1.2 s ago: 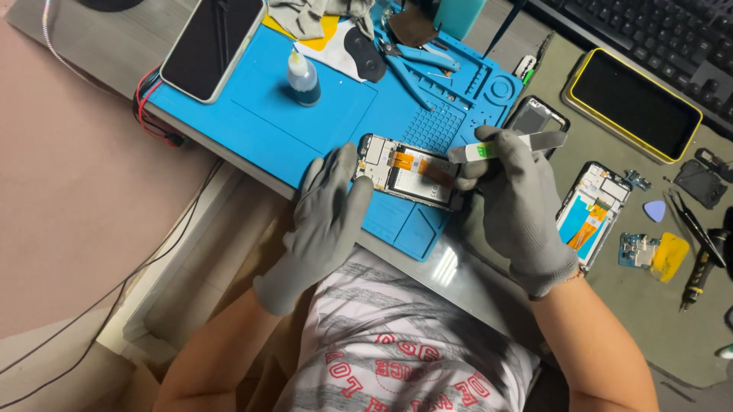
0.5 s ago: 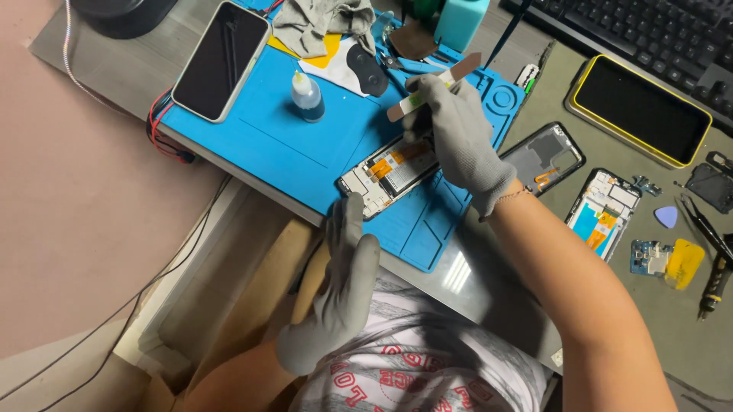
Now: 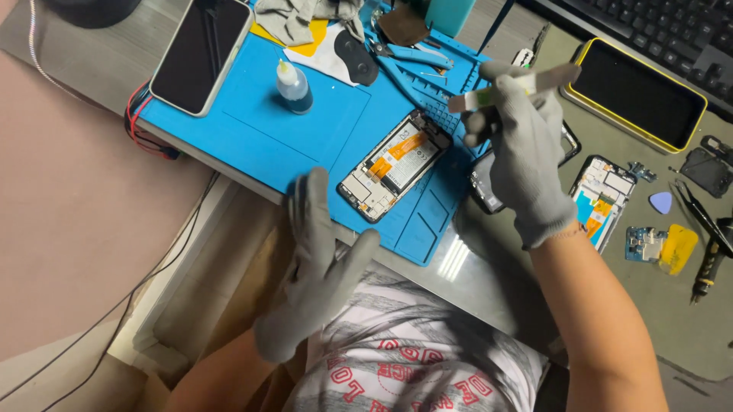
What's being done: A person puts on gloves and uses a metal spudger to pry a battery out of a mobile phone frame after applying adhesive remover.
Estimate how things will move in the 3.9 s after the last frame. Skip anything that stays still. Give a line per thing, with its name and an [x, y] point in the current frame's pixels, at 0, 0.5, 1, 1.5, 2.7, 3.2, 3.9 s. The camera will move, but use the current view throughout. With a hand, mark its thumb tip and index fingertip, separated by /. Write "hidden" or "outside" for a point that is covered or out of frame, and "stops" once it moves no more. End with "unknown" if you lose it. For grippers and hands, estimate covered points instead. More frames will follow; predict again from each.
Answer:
open phone frame with battery: [394, 166] [394, 160] [385, 159] stops
flat metal spudger: [514, 88] [497, 145] [476, 139] [462, 140] [458, 139] [469, 154] [454, 154]
left hand: [379, 237]/[320, 172] [383, 219]/[338, 163] [377, 217]/[339, 160] [373, 215]/[337, 159] [371, 208]/[340, 162] stops
right hand: [499, 79]/[473, 79] [473, 133]/[476, 132] [447, 131]/[444, 143] [440, 128]/[438, 145] [437, 129]/[439, 150] [460, 153]/[446, 150] [431, 144]/[429, 166]

